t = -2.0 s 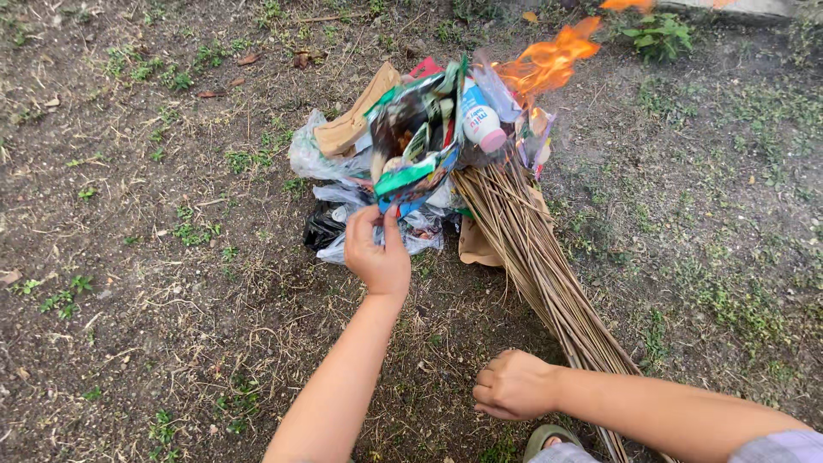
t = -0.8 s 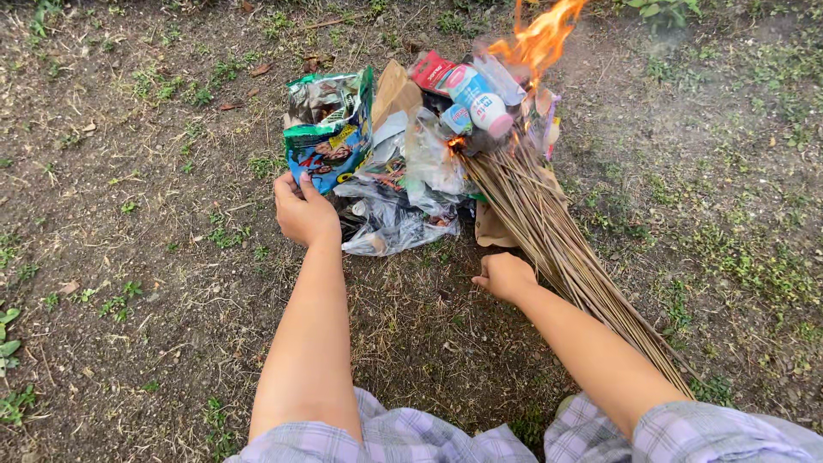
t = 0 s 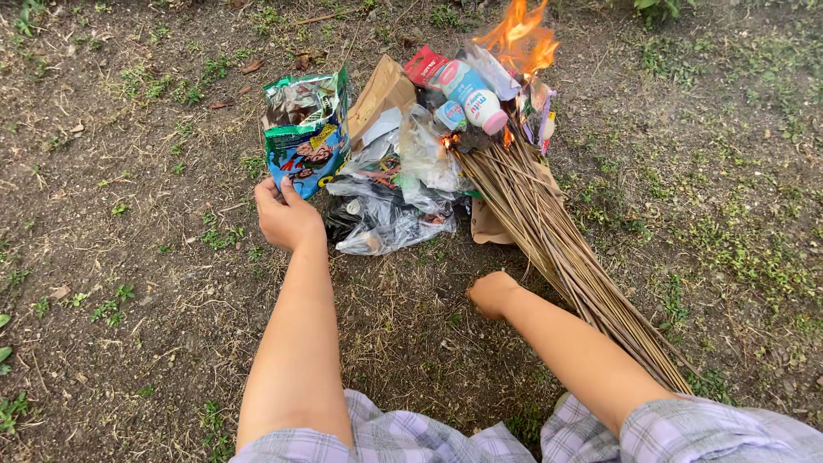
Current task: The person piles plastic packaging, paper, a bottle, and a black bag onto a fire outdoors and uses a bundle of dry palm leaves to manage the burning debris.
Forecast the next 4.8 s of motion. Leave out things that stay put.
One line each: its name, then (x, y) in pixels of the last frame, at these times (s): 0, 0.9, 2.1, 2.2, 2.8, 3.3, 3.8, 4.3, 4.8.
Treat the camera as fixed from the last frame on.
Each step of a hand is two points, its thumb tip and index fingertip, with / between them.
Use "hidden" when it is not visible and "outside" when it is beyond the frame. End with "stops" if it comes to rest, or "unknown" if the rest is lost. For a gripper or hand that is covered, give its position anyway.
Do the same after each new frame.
blue and green Taro snack bag: (306, 134) (313, 133) (252, 142) (248, 148) (217, 162) (205, 160) (224, 154) (223, 153) (204, 167)
folded olive-green leaf: hidden hidden (536, 163) (535, 164) (540, 153) (551, 141) (556, 96) (432, 69) (432, 69)
left hand: (283, 180)/(279, 185) (285, 178)/(281, 184) (240, 192)/(234, 200) (234, 196)/(230, 206) (205, 217)/(199, 224) (193, 216)/(188, 223) (210, 204)/(204, 214) (207, 204)/(201, 211) (196, 230)/(186, 235)
right hand: (482, 309)/(479, 300) (482, 305)/(468, 295) (554, 175)/(556, 171) (545, 176)/(550, 170) (558, 164)/(560, 160) (587, 144)/(586, 140) (599, 104)/(601, 101) (593, 144)/(595, 147) (557, 170)/(562, 165)

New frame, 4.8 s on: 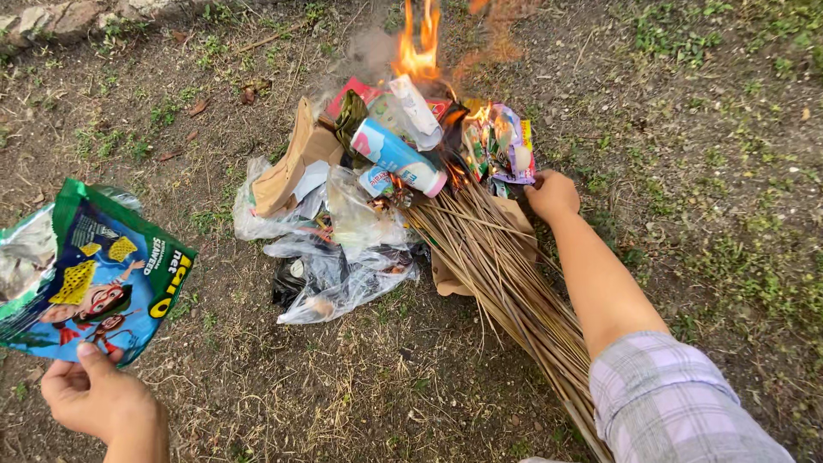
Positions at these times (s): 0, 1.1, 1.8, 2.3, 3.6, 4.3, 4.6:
blue and green Taro snack bag: (93, 277) (83, 283) (102, 273) (124, 260) (185, 225) (202, 225) (212, 224)
purple detergent pouch: (507, 144) (509, 123) (504, 153) (506, 143) (469, 67) (374, 126) (374, 126)
left hand: (90, 349)/(80, 357) (74, 364)/(66, 369) (91, 361)/(79, 360) (118, 336)/(108, 337) (165, 289)/(162, 288) (180, 283)/(180, 282) (190, 287)/(188, 286)
right hand: (525, 190)/(534, 181) (535, 158)/(538, 154) (539, 195)/(539, 187) (516, 165)/(518, 173) (501, 99)/(502, 78) (564, 173)/(568, 165) (550, 235)/(547, 222)

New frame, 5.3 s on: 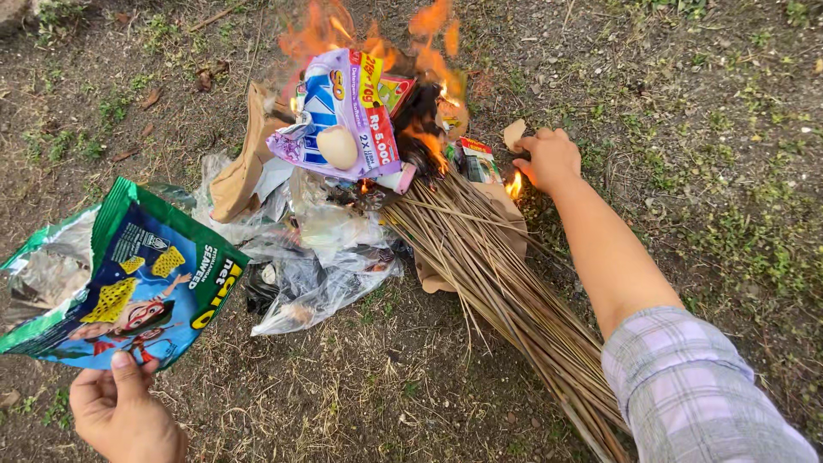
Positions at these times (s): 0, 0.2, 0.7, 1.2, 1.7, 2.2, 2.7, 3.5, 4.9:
blue and green Taro snack bag: (126, 280) (123, 282) (144, 254) (101, 256) (132, 253) (33, 232) (146, 244) (147, 228) (171, 216)
small tan scrap: (514, 134) (520, 132) (560, 206) (383, 176) hidden hidden hidden hidden hidden
left hand: (121, 363)/(116, 363) (116, 363)/(111, 364) (138, 321)/(136, 319) (99, 327)/(106, 324) (123, 322)/(127, 315) (43, 299)/(48, 303) (141, 300)/(139, 303) (140, 286)/(140, 285) (149, 275)/(149, 276)
right hand: (519, 164)/(520, 150) (537, 143)/(537, 138) (573, 246)/(578, 230) (334, 249)/(348, 232) (358, 265)/(384, 248) (437, 433)/(424, 379) (454, 462)/(406, 389) (425, 394)/(423, 384) (433, 384)/(431, 373)

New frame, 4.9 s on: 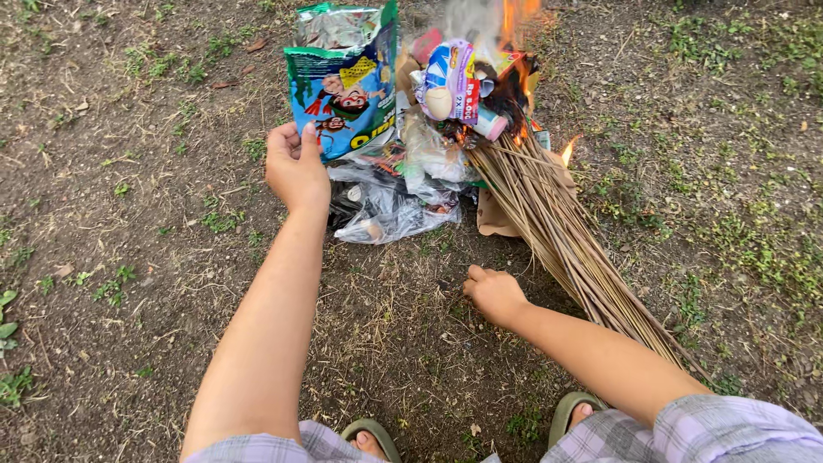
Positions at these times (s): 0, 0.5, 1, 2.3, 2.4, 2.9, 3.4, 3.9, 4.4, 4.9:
blue and green Taro snack bag: (343, 82) (345, 88) (329, 100) (360, 95) (371, 92) (379, 78) (448, 22) (447, 56) stops
brown eggshell piece: (373, 230) (373, 230) (374, 227) hidden hidden (497, 105) (497, 105) (497, 105) (497, 105) hidden
crumpled translucent plastic bag: (396, 212) (396, 212) (396, 212) (396, 212) (396, 212) (396, 212) (396, 212) (396, 212) (396, 212) (396, 194)
left hand: (310, 125)/(304, 129) (310, 130)/(307, 135) (301, 145)/(298, 150) (325, 135)/(318, 137) (332, 132)/(325, 136) (339, 121)/(332, 127) (383, 74)/(377, 71) (392, 93)/(382, 81) (363, 245)/(358, 237) (379, 213)/(360, 214)
right hand: (477, 300)/(476, 292) (452, 296)/(459, 291) (391, 259)/(387, 232) (499, 173)/(504, 155) (529, 147)/(538, 134) (524, 156)/(533, 150) (502, 259)/(509, 251) (515, 292)/(514, 282) (441, 301)/(438, 294) (403, 293)/(402, 288)

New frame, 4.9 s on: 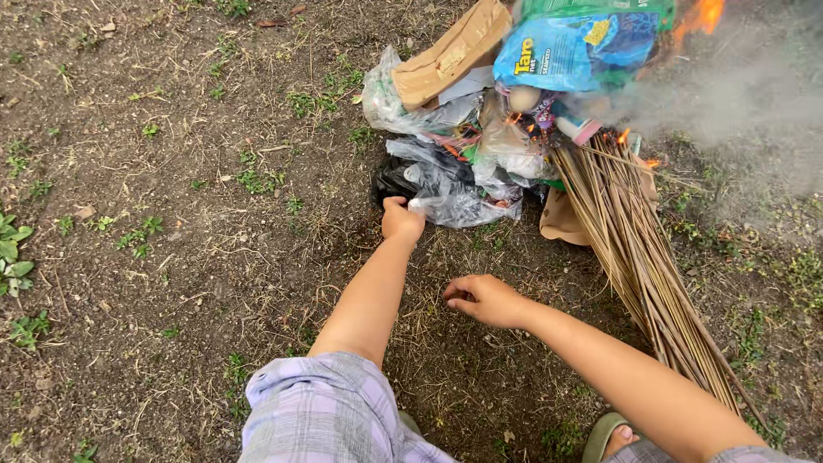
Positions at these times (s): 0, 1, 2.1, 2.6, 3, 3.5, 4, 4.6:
clear plastic bottle: hidden (442, 191) (384, 149) (425, 145) (468, 192) (486, 250) (613, 327) (718, 383)
white bottle cap: hidden (406, 172) (323, 124) (367, 110) (435, 151) (444, 219) (552, 288) (677, 317)
crumpled translucent plastic bag: (460, 197) (485, 206) (508, 214) stops
left hand: (423, 205)/(401, 203) (422, 175)/(406, 168) (335, 109)/(322, 124) (383, 100)/(370, 107) (367, 232)/(364, 225) (384, 216)/(380, 211) (456, 240)/(457, 230) (631, 116)/(627, 102)
right hand: (450, 304)/(448, 297) (479, 235)/(486, 198) (546, 78)/(561, 51) (456, 170)/(462, 96) (470, 238)/(489, 176) (491, 294)/(497, 230) (624, 379)/(615, 292) (708, 431)/(727, 352)

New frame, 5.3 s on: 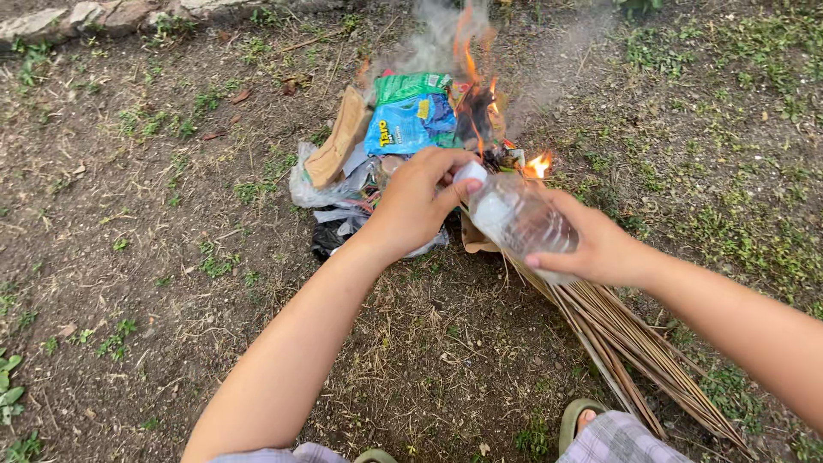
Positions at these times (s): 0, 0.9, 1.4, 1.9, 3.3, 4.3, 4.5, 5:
clear plastic bottle: (522, 224) (494, 192) (494, 226) (528, 184) (468, 106) (471, 114) stops
white bottle cap: (471, 179) (434, 200) (432, 186) (393, 214) (372, 213) (419, 134) (422, 85) (438, 76)
left hand: (476, 188)/(473, 163) (440, 181)/(431, 217) (435, 192)/(439, 178) (400, 219)/(387, 245) (379, 216)/(370, 211) (427, 144)/(407, 127) (432, 101)/(413, 85) (329, 154)/(305, 143)
right hand: (529, 265)/(525, 196) (533, 187)/(520, 158) (515, 255)/(507, 201) (542, 225)/(576, 172) (479, 132)/(506, 116) (530, 239)/(542, 242) (534, 249)/(544, 246) (545, 212)/(565, 221)

